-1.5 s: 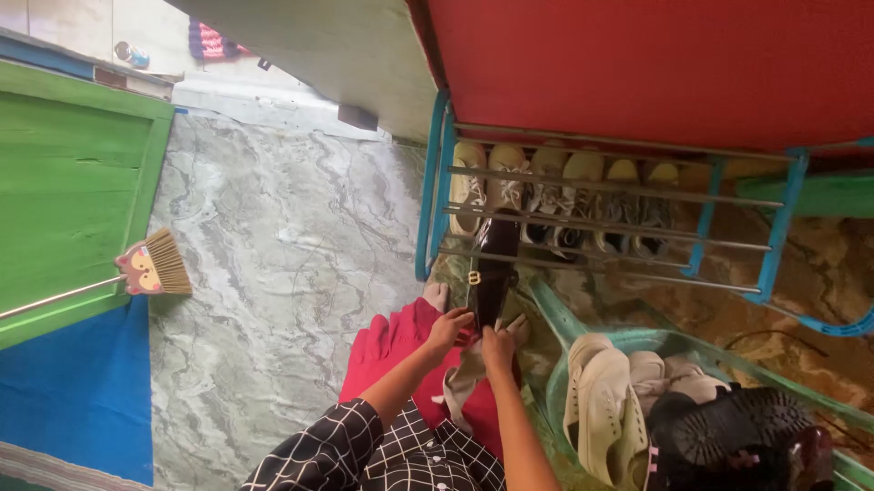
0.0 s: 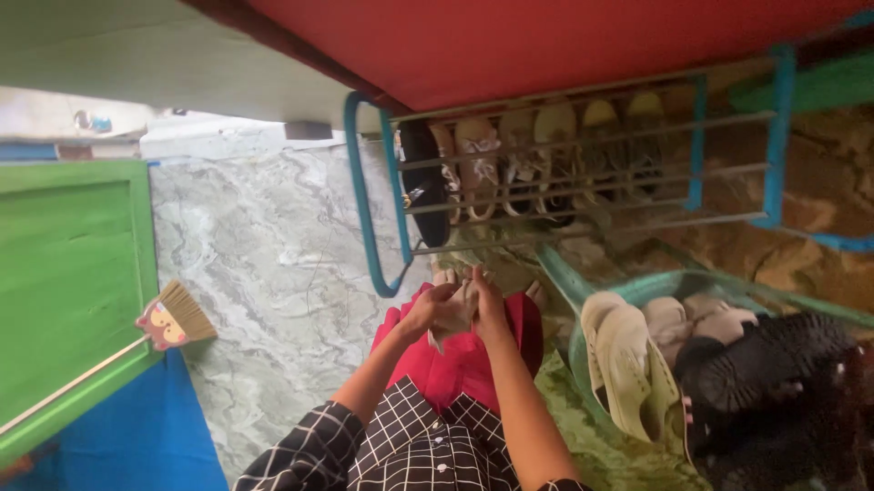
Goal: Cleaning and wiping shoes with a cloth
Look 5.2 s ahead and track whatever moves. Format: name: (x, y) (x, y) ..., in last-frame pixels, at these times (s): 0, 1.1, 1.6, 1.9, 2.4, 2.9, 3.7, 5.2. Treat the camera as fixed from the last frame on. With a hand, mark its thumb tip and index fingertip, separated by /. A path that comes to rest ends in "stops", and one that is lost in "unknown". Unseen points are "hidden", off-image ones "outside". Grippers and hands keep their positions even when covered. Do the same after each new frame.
dark glossy buckle shoe: (854, 396) (854, 396) (854, 396) (854, 396) (854, 396) (854, 396) (854, 396) (644, 460)
beige cleaning cloth: (453, 311) (617, 400) (709, 481) (690, 470) (696, 470) outside outside outside
left hand: (453, 302)/(463, 292) (612, 390)/(619, 363) (709, 477)/(714, 471) (697, 438)/(704, 433) (689, 402)/(699, 400) (664, 410)/(664, 396) (729, 446)/(711, 406) outside
right hand: (478, 272)/(468, 277) (620, 411)/(623, 380) outside/(698, 447) (698, 488)/(690, 461) outside/(698, 479) outside outside outside

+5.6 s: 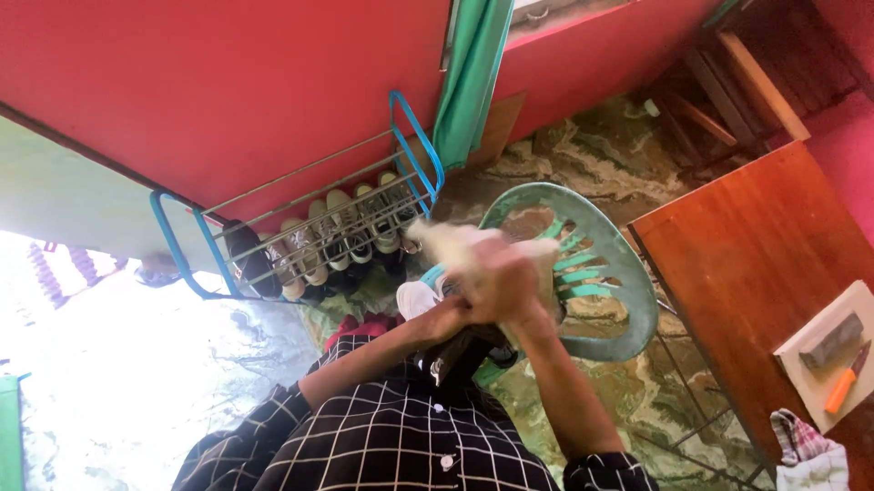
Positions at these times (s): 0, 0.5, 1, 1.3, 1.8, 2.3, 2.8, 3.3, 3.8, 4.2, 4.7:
dark glossy buckle shoe: (464, 355) (457, 357) (457, 336) (502, 320) (468, 301) (460, 309) (466, 307) (444, 296) (364, 294) (308, 311) (277, 332)
beige cleaning cloth: (471, 247) (488, 268) (485, 219) (480, 213) (519, 186) (492, 179) (487, 188) (461, 178) (379, 175) (313, 212) (308, 233)
left hand: (480, 320)/(491, 316) (480, 334)/(485, 319) (471, 325)/(483, 314) (490, 346)/(507, 320) (439, 266)/(488, 285) (445, 271)/(490, 295) (461, 279)/(470, 304) (438, 274)/(446, 291) (397, 289)/(411, 286) (369, 330)/(379, 293) (349, 335)/(347, 292)
right hand: (487, 232)/(493, 239) (464, 252)/(467, 248) (469, 254)/(483, 231) (534, 219)/(525, 243) (535, 263)/(536, 257) (498, 253)/(503, 200) (505, 229)/(496, 199) (475, 205)/(478, 176) (395, 215)/(386, 189) (344, 256)/(337, 219) (323, 310)/(330, 270)

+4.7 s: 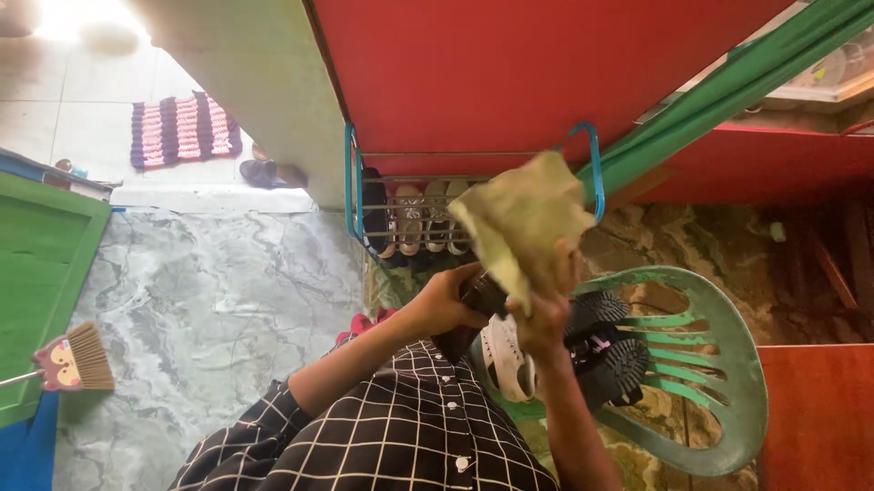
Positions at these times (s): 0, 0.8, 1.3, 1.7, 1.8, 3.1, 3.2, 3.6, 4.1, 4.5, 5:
dark glossy buckle shoe: (479, 300) (487, 295) (482, 298) (477, 294) (482, 294) (482, 289) (479, 283) (495, 251) (492, 219) (511, 231) (513, 225)
beige cleaning cloth: (524, 221) (540, 206) (532, 221) (515, 232) (527, 224) (524, 239) (546, 237) (618, 272) (551, 289) (521, 303) (504, 327)
left hand: (486, 323)/(493, 281) (487, 324)/(491, 294) (485, 326)/(493, 296) (485, 321)/(485, 289) (487, 322)/(487, 290) (454, 244)/(504, 285) (445, 241)/(504, 273) (443, 226)/(507, 263) (448, 228)/(508, 253) (463, 237)/(505, 267) (471, 229)/(511, 238)
right hand: (510, 298)/(515, 261) (519, 279)/(534, 241) (508, 286)/(524, 240) (497, 306)/(506, 266) (500, 291)/(516, 249) (543, 283)/(530, 277) (550, 281)/(542, 275) (606, 290)/(609, 285) (552, 320)/(572, 301) (510, 299)/(525, 272) (522, 292)/(515, 278)

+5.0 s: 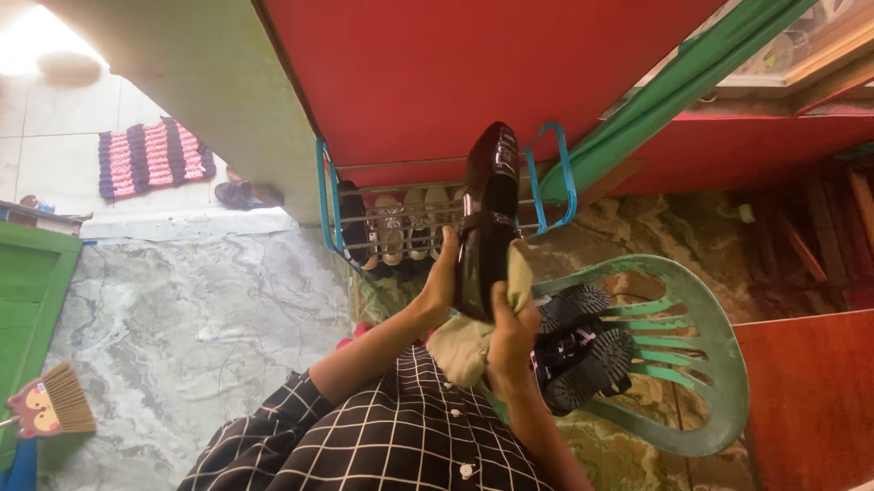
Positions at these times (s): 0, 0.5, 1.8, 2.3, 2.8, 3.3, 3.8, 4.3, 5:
dark glossy buckle shoe: (488, 221) (477, 196) (509, 224) (499, 253) (507, 229) (498, 222) (497, 214) (482, 224) (467, 218)
beige cleaning cloth: (486, 321) (484, 323) (486, 277) (514, 249) (492, 253) (472, 267) (485, 244) (483, 236) (515, 273)
left hand: (446, 229)/(487, 234) (463, 226)/(476, 224) (449, 246)/(475, 255) (452, 243)/(476, 263) (445, 237)/(471, 252) (445, 252)/(461, 256) (448, 238)/(466, 241) (451, 233)/(470, 237) (435, 252)/(460, 256)
right hand: (501, 285)/(493, 273) (499, 288)/(509, 269) (471, 314)/(465, 302) (500, 292)/(483, 285) (473, 286)/(463, 279) (466, 301)/(453, 299) (466, 290)/(455, 275) (467, 280)/(464, 252) (520, 294)/(514, 279)

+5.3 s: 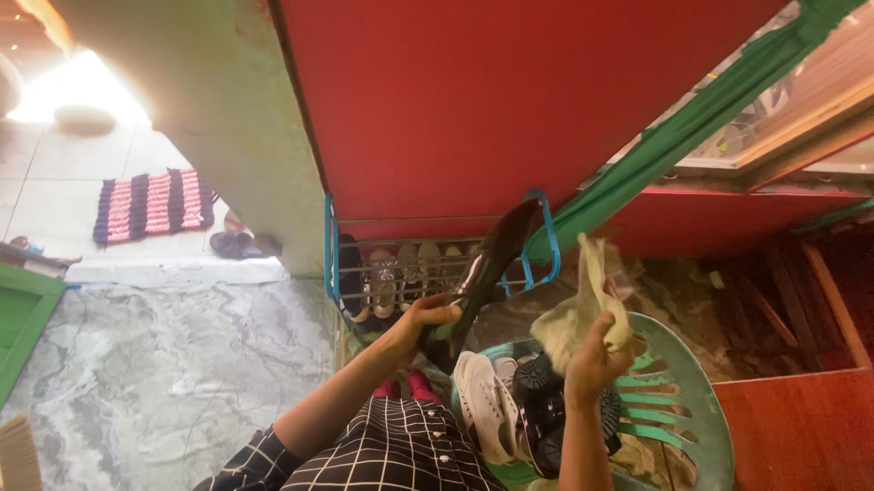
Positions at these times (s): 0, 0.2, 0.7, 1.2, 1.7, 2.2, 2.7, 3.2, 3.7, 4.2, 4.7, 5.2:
dark glossy buckle shoe: (481, 284) (479, 310) (467, 320) (450, 314) (419, 330) (427, 318) (415, 330) (396, 334) (394, 340) (395, 342) (407, 339) (402, 346)
beige cleaning cloth: (584, 311) (557, 245) (515, 253) (497, 259) (459, 249) (462, 262) (453, 283) (442, 287) (440, 278) (443, 281) (464, 273) (460, 287)
left hand: (454, 311)/(460, 301) (464, 329)/(473, 315) (458, 333)/(457, 318) (441, 332)/(434, 316) (413, 335)/(413, 323) (403, 340)/(418, 339) (389, 347)/(418, 359) (366, 351)/(413, 374) (367, 345)/(410, 356) (372, 344)/(400, 374) (383, 347)/(401, 383) (377, 345)/(418, 346)
right hand: (603, 315)/(597, 301) (531, 286)/(534, 263) (506, 259)/(500, 248) (474, 242)/(477, 232) (412, 284)/(418, 263) (453, 236)/(455, 224) (448, 257)/(446, 248) (439, 279)/(438, 261) (442, 270)/(444, 251) (447, 294)/(446, 273) (469, 275)/(470, 259) (449, 303)/(447, 293)

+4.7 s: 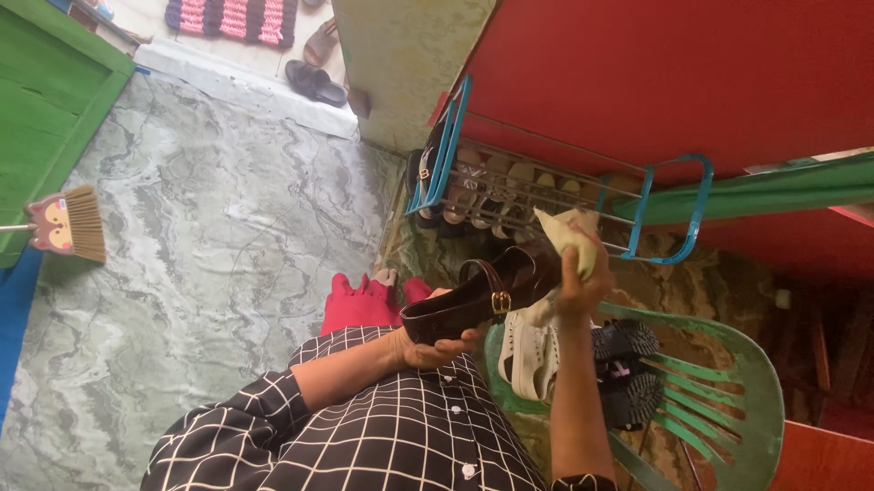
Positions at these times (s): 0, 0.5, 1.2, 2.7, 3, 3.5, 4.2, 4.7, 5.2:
dark glossy buckle shoe: (483, 292) (477, 299) (488, 273) (514, 263) (514, 259) (523, 268) (508, 289) (519, 289) (522, 268)
beige cleaning cloth: (569, 245) (565, 262) (530, 297) (523, 282) (517, 288) (509, 360) (523, 324) (521, 345) (599, 329)
left hand: (453, 288)/(464, 336) (450, 286)/(496, 307) (457, 268)/(494, 293) (489, 310)/(469, 297) (488, 307)/(467, 290) (487, 311)/(469, 284) (478, 293)/(491, 307) (495, 305)/(496, 304) (502, 292)/(502, 282)
right hand: (576, 251)/(583, 232) (546, 275)/(546, 262) (540, 301)/(533, 290) (499, 310)/(501, 305) (496, 303)/(502, 295) (512, 303)/(510, 297) (515, 333)/(519, 317) (530, 304)/(535, 304) (627, 328)/(619, 320)

